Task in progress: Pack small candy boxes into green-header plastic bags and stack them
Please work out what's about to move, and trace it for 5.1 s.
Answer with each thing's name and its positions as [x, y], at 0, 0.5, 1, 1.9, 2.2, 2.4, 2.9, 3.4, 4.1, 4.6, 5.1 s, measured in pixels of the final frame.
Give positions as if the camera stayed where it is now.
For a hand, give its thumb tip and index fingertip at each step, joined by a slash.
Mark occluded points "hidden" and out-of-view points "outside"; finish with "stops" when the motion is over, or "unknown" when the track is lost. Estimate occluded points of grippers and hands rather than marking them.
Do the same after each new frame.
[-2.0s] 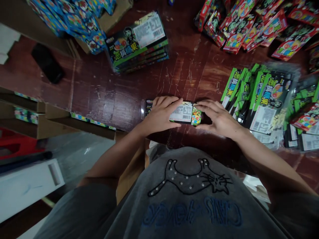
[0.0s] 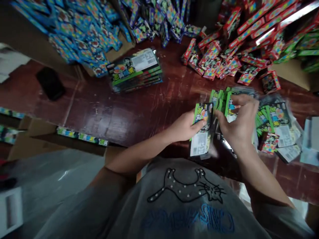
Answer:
green-header plastic bag: [202, 129] [179, 140] [177, 120] [179, 116] [179, 116] [179, 116] [179, 116] [179, 116] [159, 124] [159, 123] [159, 122]
blue candy box: hidden hidden hidden [103, 69] [99, 83] [95, 95] [187, 98] [192, 98] [192, 100] [184, 109] [183, 123]
purple candy box: hidden hidden hidden hidden [182, 17] [190, 58] [204, 99] [203, 92] [206, 94] hidden hidden
left hand: [207, 122]/[207, 122] [186, 140]/[185, 142] [177, 121]/[177, 118] [107, 81]/[101, 66] unknown
right hand: [213, 114]/[221, 105] [186, 137]/[193, 135] unknown

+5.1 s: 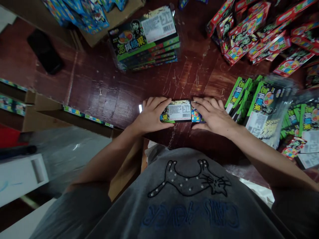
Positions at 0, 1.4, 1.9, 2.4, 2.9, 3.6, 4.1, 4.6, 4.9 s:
green-header plastic bag: [169, 111] [185, 111] [193, 114] [202, 114] [202, 114] [202, 114] [171, 123] [159, 117] [161, 117]
red candy box: [294, 147] [294, 147] [294, 147] [299, 140] [232, 101] [198, 102] [198, 102] [195, 111] [189, 118]
green candy box: hidden hidden hidden outside outside [215, 101] [211, 106] [205, 114] [198, 121]
left hand: [171, 124]/[171, 100] [182, 121]/[187, 101] [184, 119]/[195, 100] [287, 157]/[301, 142] [229, 113]/[243, 87] [197, 112]/[204, 89] [185, 133]/[187, 95] [169, 128]/[169, 107] [171, 128]/[174, 106]
right hand: [193, 128]/[190, 101] [207, 129]/[215, 106] [212, 131]/[213, 116] outside outside [213, 113]/[218, 85] [203, 122]/[205, 82] [197, 123]/[198, 96] [190, 127]/[188, 105]

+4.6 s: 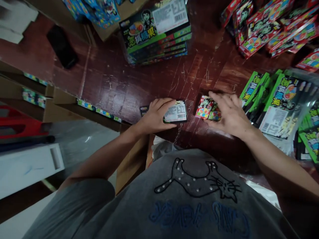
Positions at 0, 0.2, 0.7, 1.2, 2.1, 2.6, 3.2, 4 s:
green-header plastic bag: [165, 112] [168, 112] [174, 111] [177, 108] [174, 104] [155, 9] [150, 12] [150, 12]
green-header plastic bag: hidden hidden hidden hidden hidden hidden [244, 110] [199, 130]
red candy box: [203, 108] [197, 114] [198, 113] hidden hidden hidden hidden hidden
green candy box: [214, 110] [205, 117] [203, 116] [200, 109] hidden hidden hidden hidden
left hand: [175, 124]/[176, 102] [177, 124]/[181, 102] [183, 124]/[189, 103] [185, 121]/[189, 98] [183, 113]/[187, 85] [188, 40]/outside [247, 113]/[249, 100] [202, 140]/[207, 127]
right hand: [204, 120]/[207, 91] [197, 124]/[196, 100] [204, 127]/[201, 102] [198, 122]/[205, 105] [217, 121]/[229, 98] unknown

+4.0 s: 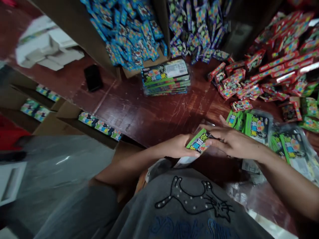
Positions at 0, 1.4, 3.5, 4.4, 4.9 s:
green-header plastic bag: [194, 147] [188, 136] stops
blue candy box: hidden [161, 54] [198, 127] stops
purple candy box: hidden [195, 50] [206, 130] stops
red candy box: hidden hidden [238, 105] [223, 133] [214, 128]
green candy box: hidden hidden [274, 121] [242, 138] [228, 141]
left hand: [198, 156]/[201, 146] [158, 74]/[159, 60] [230, 113]/[234, 106] [218, 125]/[227, 127] [187, 142]/[200, 130]
right hand: [207, 142]/[201, 142] [198, 55]/[196, 53] [277, 119]/[279, 111] [247, 132]/[245, 122] [223, 156]/[225, 124]

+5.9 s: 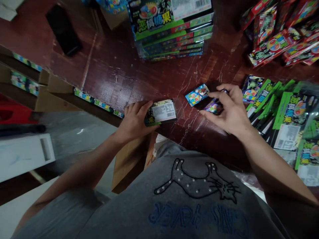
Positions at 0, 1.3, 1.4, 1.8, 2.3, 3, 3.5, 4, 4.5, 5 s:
green-header plastic bag: [156, 113] [162, 110] [162, 110] [168, 108] [167, 108] [156, 109] [165, 118] [165, 116] [170, 117] [175, 115]
blue candy box: [197, 95] [186, 114] [189, 111] [189, 111] [189, 109] [198, 111] [198, 116] hidden hidden hidden
purple candy box: [214, 106] [207, 103] [207, 103] [202, 116] [199, 121] hidden hidden hidden [207, 123] [198, 117]
red candy box: [234, 107] [234, 107] [234, 107] [234, 107] [234, 107] [234, 107] [234, 107] [234, 107] [234, 107] [226, 107]
left hand: [157, 124]/[154, 102] [161, 122]/[163, 97] [162, 122]/[163, 97] [167, 121]/[167, 95] [168, 121]/[167, 96] [159, 122]/[158, 98] [164, 132]/[163, 102] [165, 130]/[163, 104] [169, 128]/[173, 105] [172, 126]/[176, 103]
right hand: [199, 113]/[207, 94] [187, 126]/[183, 102] [195, 129]/[194, 95] [202, 130]/[197, 105] [194, 127]/[187, 110] [195, 123]/[195, 99] [195, 135]/[205, 104] [189, 138]/[189, 118] [207, 133]/[206, 115] [207, 125]/[223, 96]

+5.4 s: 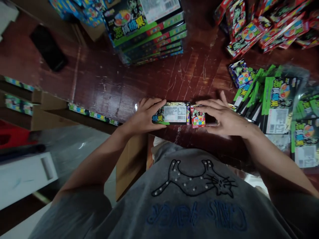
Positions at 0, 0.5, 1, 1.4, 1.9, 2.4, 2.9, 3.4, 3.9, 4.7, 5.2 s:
green-header plastic bag: [165, 113] [166, 111] [174, 112] [176, 110] [173, 105] outside outside stops
green-header plastic bag: hidden hidden hidden hidden hidden [271, 109] [209, 122] [196, 134] [194, 115] [191, 111] [191, 111]
red candy box: [198, 116] [190, 110] hidden hidden hidden hidden hidden hidden hidden hidden hidden
green candy box: [227, 113] [224, 114] [204, 113] [199, 109] hidden hidden hidden hidden hidden hidden hidden
left hand: [165, 125]/[167, 102] [167, 123]/[168, 99] [174, 124]/[178, 101] [176, 123]/[176, 99] [172, 117]/[170, 90] [171, 43]/outside [217, 118]/[216, 116] [204, 130]/[204, 130] [194, 114]/[190, 117] unknown
right hand: [204, 126]/[193, 110] [210, 128]/[219, 96] [207, 122]/[200, 102] [196, 127]/[201, 112] [198, 119]/[201, 100] [286, 106]/[297, 112] [223, 114]/[229, 98] [211, 129]/[216, 128] [199, 114]/[202, 111] [242, 96]/[263, 73] [233, 92]/[232, 65]

